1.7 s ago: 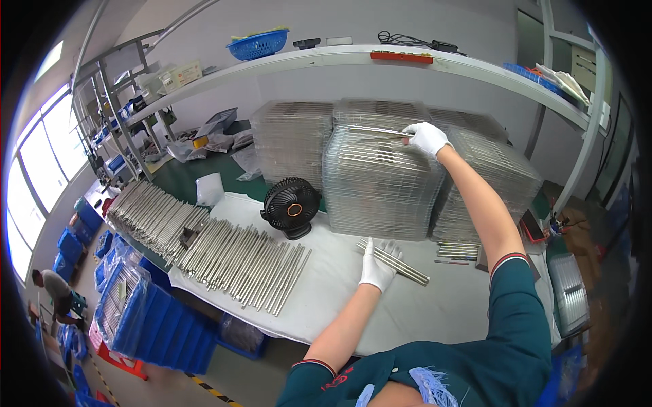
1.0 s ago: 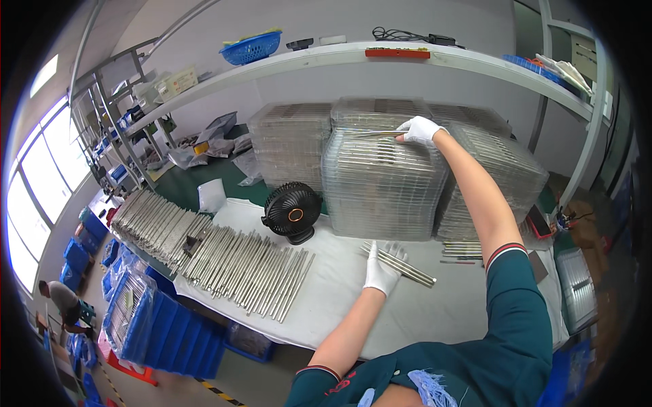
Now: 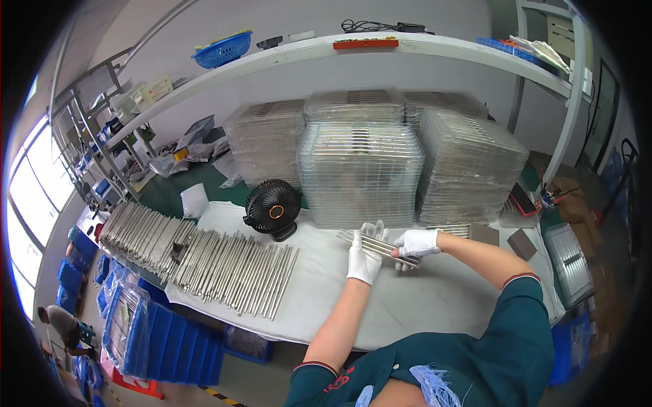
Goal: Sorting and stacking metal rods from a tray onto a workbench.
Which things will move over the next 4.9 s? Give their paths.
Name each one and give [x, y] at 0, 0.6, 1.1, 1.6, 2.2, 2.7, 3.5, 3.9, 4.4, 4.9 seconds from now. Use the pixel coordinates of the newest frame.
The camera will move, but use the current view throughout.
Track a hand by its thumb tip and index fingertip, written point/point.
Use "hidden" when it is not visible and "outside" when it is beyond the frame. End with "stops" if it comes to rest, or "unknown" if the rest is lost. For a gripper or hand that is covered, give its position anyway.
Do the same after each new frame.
single metal rod: [375, 242] [355, 120] [348, 123] hidden hidden hidden hidden hidden hidden hidden
small bunch of metal rods: [379, 251] [377, 253] [376, 255] [373, 255] [366, 254] [359, 252] [360, 253] [363, 254] [356, 255] [369, 253]
clear plastic tray: [568, 263] [568, 263] [568, 263] [568, 263] [568, 263] [568, 263] [570, 261] [602, 202] [382, 245] [388, 279]
right hand: [389, 250]/[393, 261] [385, 121]/[382, 116] [375, 119]/[373, 109] [340, 172]/[332, 141] [424, 296]/[410, 265] [565, 302]/[569, 299] [576, 290]/[577, 296] [614, 250]/[610, 254] [474, 254]/[467, 263] [394, 330]/[392, 306]

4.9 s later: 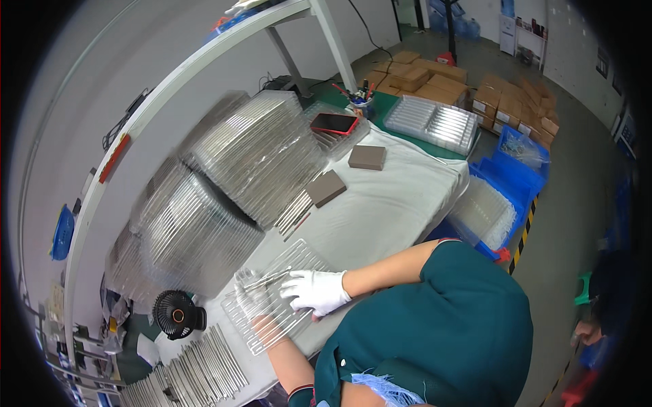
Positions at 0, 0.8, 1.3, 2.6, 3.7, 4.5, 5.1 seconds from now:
small bunch of metal rods: [264, 280] [265, 277] [262, 278] [166, 223] hidden hidden hidden
clear plastic tray: [277, 295] [171, 227] [173, 221] stops
left hand: [235, 283]/[236, 274] [241, 276]/[243, 267] [238, 278]/[239, 268] [220, 290]/[231, 268] [221, 290]/[233, 270] [217, 292]/[229, 273] [241, 312]/[250, 298]
right hand: [320, 323]/[300, 309] [178, 230]/[170, 224] [184, 232]/[174, 223] [179, 202]/[174, 197] [178, 260]/[158, 251] [304, 264]/[281, 246] [385, 174]/[382, 145]

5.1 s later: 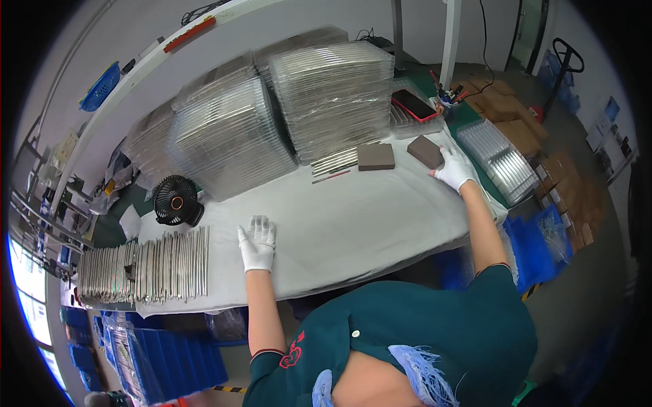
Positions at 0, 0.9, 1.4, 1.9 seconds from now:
brown sanding block: [426, 152] [441, 135] [470, 156] [470, 156]
left hand: [235, 228]/[250, 219] [278, 253]/[289, 244] [314, 263]/[312, 258] [218, 252]/[208, 246]
right hand: [432, 173]/[443, 145] [436, 139]/[442, 116] [319, 257]/[305, 236] [338, 231]/[333, 213]

